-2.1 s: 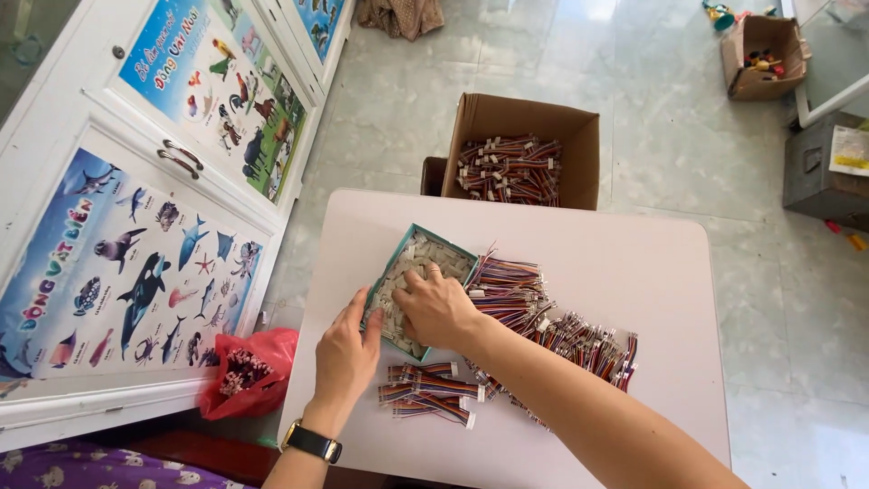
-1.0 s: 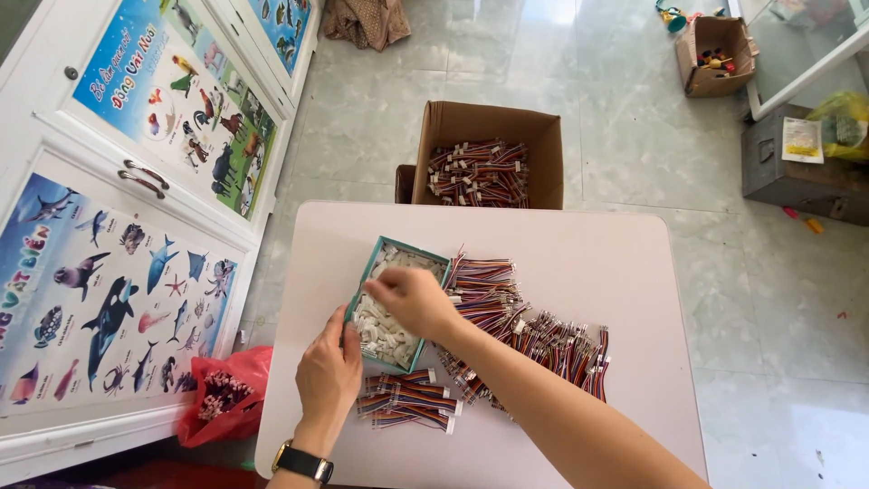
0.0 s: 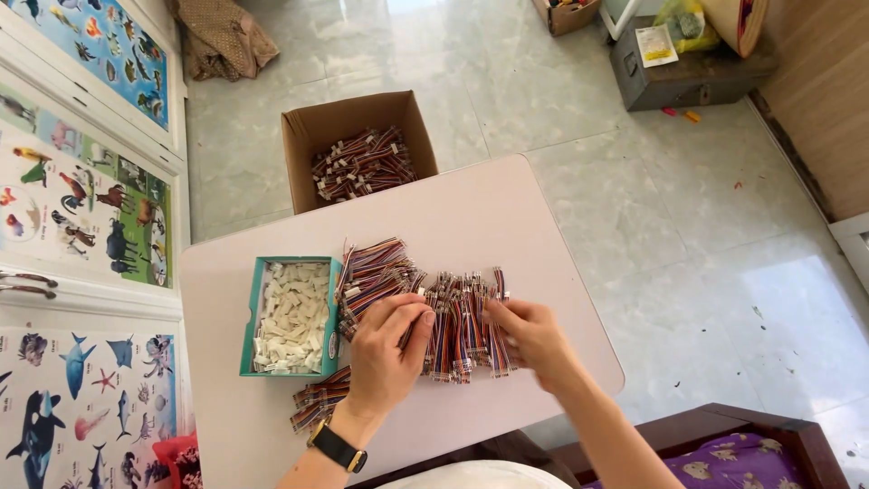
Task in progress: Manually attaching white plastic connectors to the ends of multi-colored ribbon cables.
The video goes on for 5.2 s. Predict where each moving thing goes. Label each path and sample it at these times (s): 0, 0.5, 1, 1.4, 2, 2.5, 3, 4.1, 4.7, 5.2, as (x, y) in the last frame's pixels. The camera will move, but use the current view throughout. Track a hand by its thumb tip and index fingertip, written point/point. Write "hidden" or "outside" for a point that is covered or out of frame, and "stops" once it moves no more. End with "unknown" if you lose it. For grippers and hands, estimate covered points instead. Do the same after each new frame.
handful of white plastic connectors: hidden hidden hidden hidden (520, 400) (528, 378) (526, 375) (513, 406) (515, 412) (520, 399)
multi-colored ribbon cable: hidden (520, 333) (516, 329) (520, 331) (490, 321) (471, 383) (454, 381) (460, 379) (470, 390) (418, 401)
left hand: (432, 317)/(430, 310) (489, 357)/(490, 342) (498, 369)/(504, 337) (497, 359)/(496, 344) (491, 356)/(502, 343) (489, 362)/(501, 365) (474, 349)/(485, 357) (464, 385)/(476, 392) (474, 408)/(478, 415) (454, 389)/(455, 404)
right hand: (491, 303)/(482, 323) (532, 358)/(543, 375) (513, 363)/(520, 371) (514, 364)/(520, 372) (495, 358)/(481, 367) (503, 337)/(484, 336) (516, 311)/(484, 328) (479, 373)/(464, 375) (483, 380)/(460, 373) (486, 377)/(468, 364)

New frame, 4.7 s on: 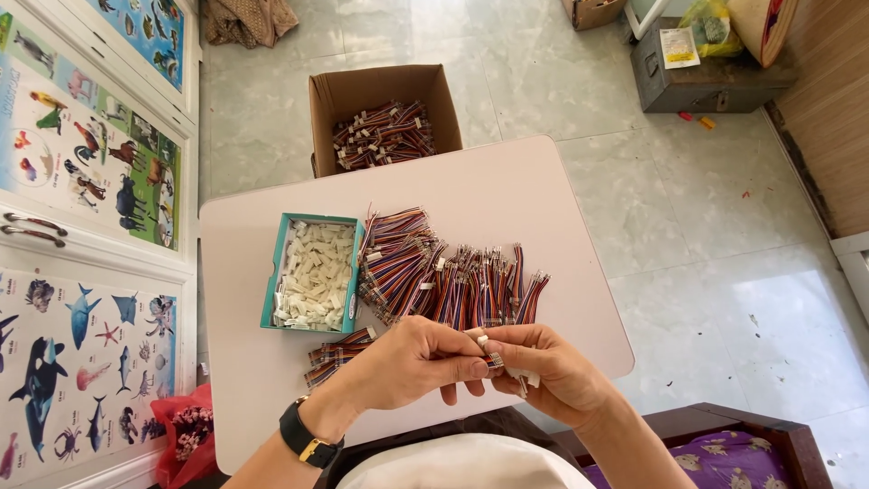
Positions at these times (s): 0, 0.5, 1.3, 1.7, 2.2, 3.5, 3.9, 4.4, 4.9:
handful of white plastic connectors: (525, 382) (531, 369) (528, 355) (517, 337) (516, 340) hidden (569, 367) (525, 371) (549, 350)
multi-colored ribbon cable: (482, 355) (429, 363) (466, 346) (466, 332) (464, 340) hidden hidden hidden hidden
multi-colored ribbon cable: (532, 296) (532, 296) (532, 296) (532, 296) (532, 296) (532, 306) (547, 298) (498, 286) (489, 350)
left hand: (486, 372)/(489, 380) (466, 352)/(467, 368) (472, 355)/(466, 369) (476, 343)/(468, 368) (467, 352)/(458, 372) (411, 339)/(413, 325) (485, 335)/(486, 337) (503, 312)/(516, 299) (507, 342)/(518, 347)
right hand: (494, 349)/(471, 342) (497, 346)/(479, 334) (491, 343)/(481, 337) (482, 336)/(476, 328) (482, 344)/(477, 338) (513, 336)/(532, 342) (540, 331)/(539, 336) (494, 330)/(481, 339) (520, 307)/(497, 307)

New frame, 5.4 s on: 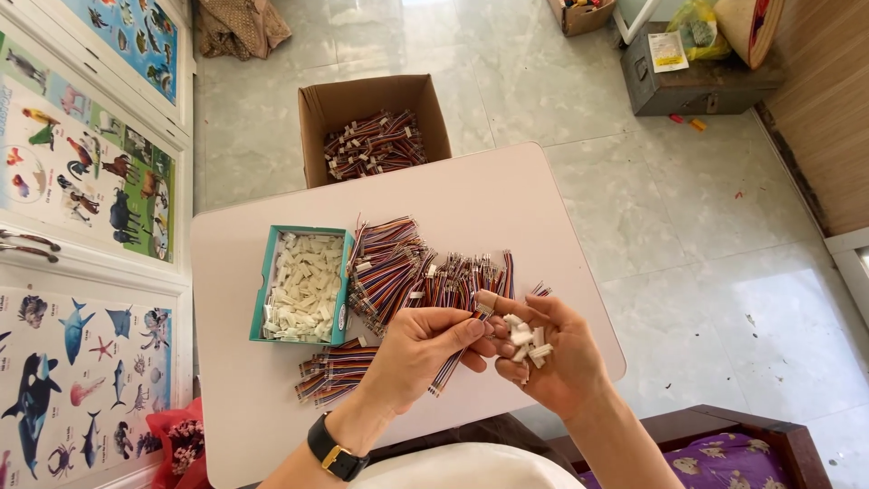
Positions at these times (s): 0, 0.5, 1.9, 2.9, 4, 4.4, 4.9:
handful of white plastic connectors: (527, 341) (525, 349) (510, 346) (523, 352) (510, 344) stops
multi-colored ribbon cable: (458, 353) (450, 367) (465, 357) (435, 365) (451, 349) stops
left hand: (480, 325)/(495, 325) (473, 350)/(485, 359) (469, 365)/(480, 370) (462, 365)/(457, 379) (461, 355)/(453, 372) (452, 353)/(444, 376) (453, 353)/(445, 375)
right hand: (531, 300)/(482, 294) (514, 329)/(501, 319) (485, 349)/(469, 335) (488, 349)/(478, 340) (473, 351)/(468, 339) stops

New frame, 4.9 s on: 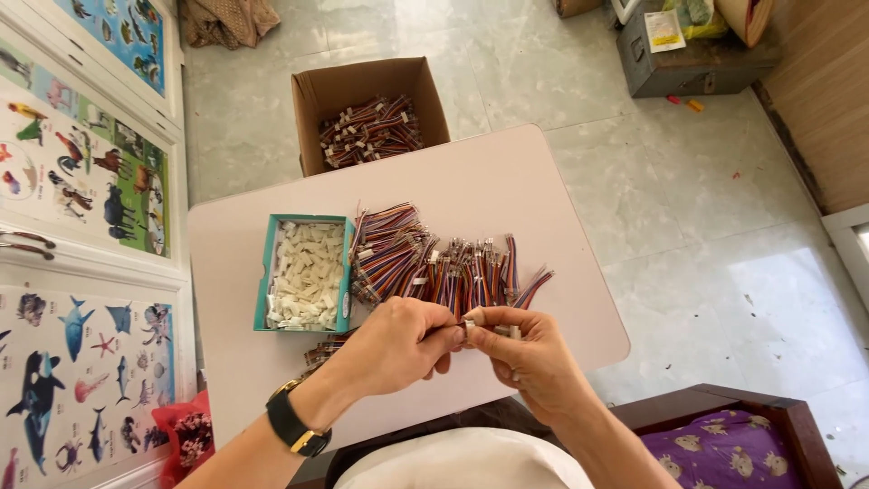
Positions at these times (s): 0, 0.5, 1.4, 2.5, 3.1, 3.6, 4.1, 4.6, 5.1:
handful of white plastic connectors: (511, 333) (523, 339) hidden (536, 336) (555, 336) (537, 335) (526, 329) (526, 350) (540, 352)
multi-colored ribbon cable: (456, 331) (463, 317) (386, 348) hidden hidden hidden hidden hidden hidden
multi-colored ribbon cable: (511, 269) (511, 269) (511, 269) (493, 296) (486, 342) (479, 346) (452, 346) (452, 354) (447, 356)
left hand: (457, 339)/(449, 361) (454, 326)/(456, 319) (391, 337)/(390, 327) (504, 279)/(512, 278) (510, 328)/(518, 335) (500, 320)/(511, 334) (473, 321)/(483, 329) (481, 338)/(492, 344) (486, 350)/(488, 359)
right hand: (473, 334)/(469, 325) (489, 321)/(483, 312) (512, 288)/(524, 279) (501, 337)/(496, 342) (525, 292)/(504, 304) (505, 292)/(492, 297) (514, 306)/(497, 296) (499, 331)/(477, 309) (499, 336)/(485, 324)

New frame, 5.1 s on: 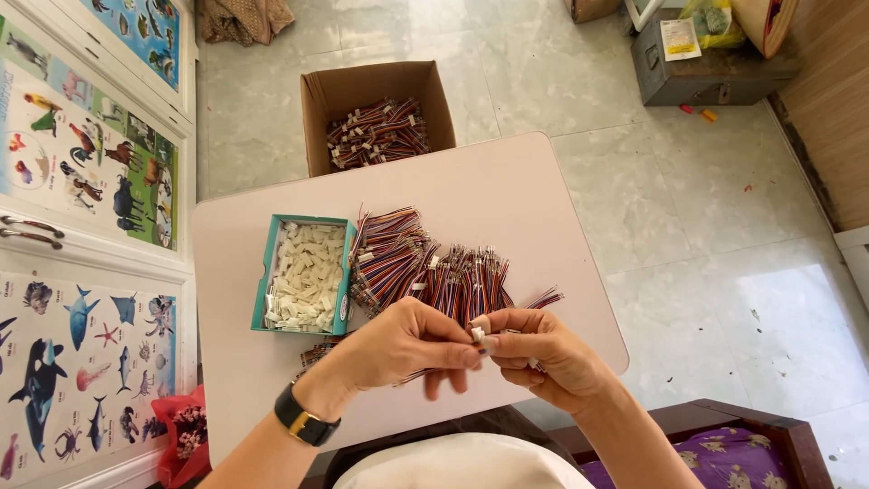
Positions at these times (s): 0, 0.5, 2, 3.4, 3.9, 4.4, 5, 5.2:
handful of white plastic connectors: (532, 361) (538, 359) (542, 358) (514, 334) (509, 337) (576, 330) (571, 364) (556, 353)
multi-colored ribbon cable: (439, 363) (421, 357) (416, 356) (453, 332) (453, 334) (384, 340) hidden hidden
multi-colored ribbon cable: (542, 300) (542, 300) (542, 300) (542, 300) (542, 300) (542, 300) (550, 297) (559, 289)
left hand: (476, 359)/(479, 367) (465, 350)/(468, 363) (466, 348)/(471, 350) (460, 340)/(453, 360) (460, 340)/(454, 361) (384, 342)/(383, 352) (525, 307)/(511, 319) (528, 312)/(528, 313)
right hand: (492, 344)/(479, 331) (498, 340)/(484, 325) (499, 338)/(486, 320) (484, 338)/(480, 326) (476, 343)/(474, 331) (577, 285)/(553, 307) (560, 322)/(545, 332) (542, 317)/(530, 325)

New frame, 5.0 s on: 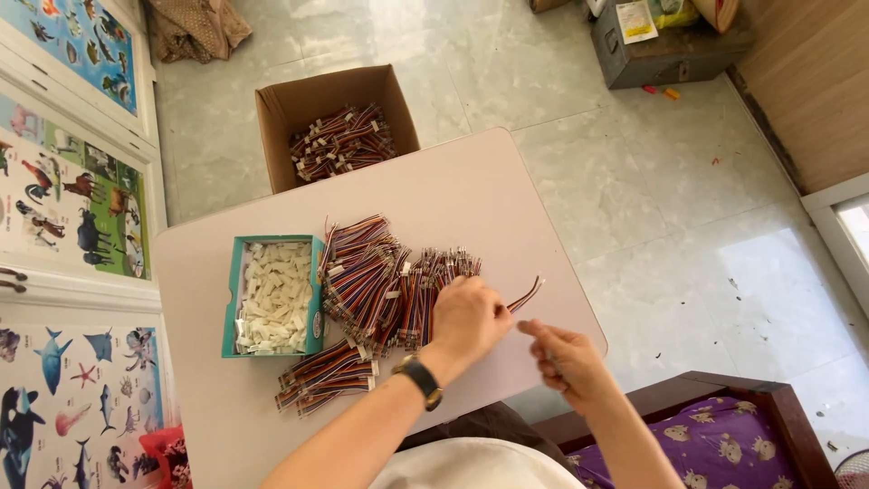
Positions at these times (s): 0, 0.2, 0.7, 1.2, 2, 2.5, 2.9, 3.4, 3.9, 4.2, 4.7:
handful of white plastic connectors: (553, 361) (535, 353) (532, 355) (527, 356) (526, 362) (524, 365) (533, 365) (509, 337) (495, 338) stops
multi-colored ribbon cable: (524, 297) (530, 291) (441, 333) (452, 376) (439, 363) (460, 353) (410, 373) (425, 361) (424, 349) stops
left hand: (504, 307)/(491, 321) (504, 314)/(504, 315) (459, 308)/(477, 308) (487, 359)/(493, 370) (466, 347)/(481, 348) (474, 358)/(486, 364) (459, 353)/(460, 367) (458, 358)/(456, 371) (441, 350)/(438, 371) (443, 351)/(440, 371) (445, 343)/(435, 365)
right hand: (539, 320)/(525, 331) (519, 318)/(508, 326) (479, 362)/(472, 367) (486, 311)/(469, 318) (490, 332)/(476, 319) (489, 337)/(471, 331) (495, 338)/(476, 329) (484, 340)/(473, 331) (469, 339)/(464, 328) (461, 339)/(455, 331) (462, 340)/(455, 331)

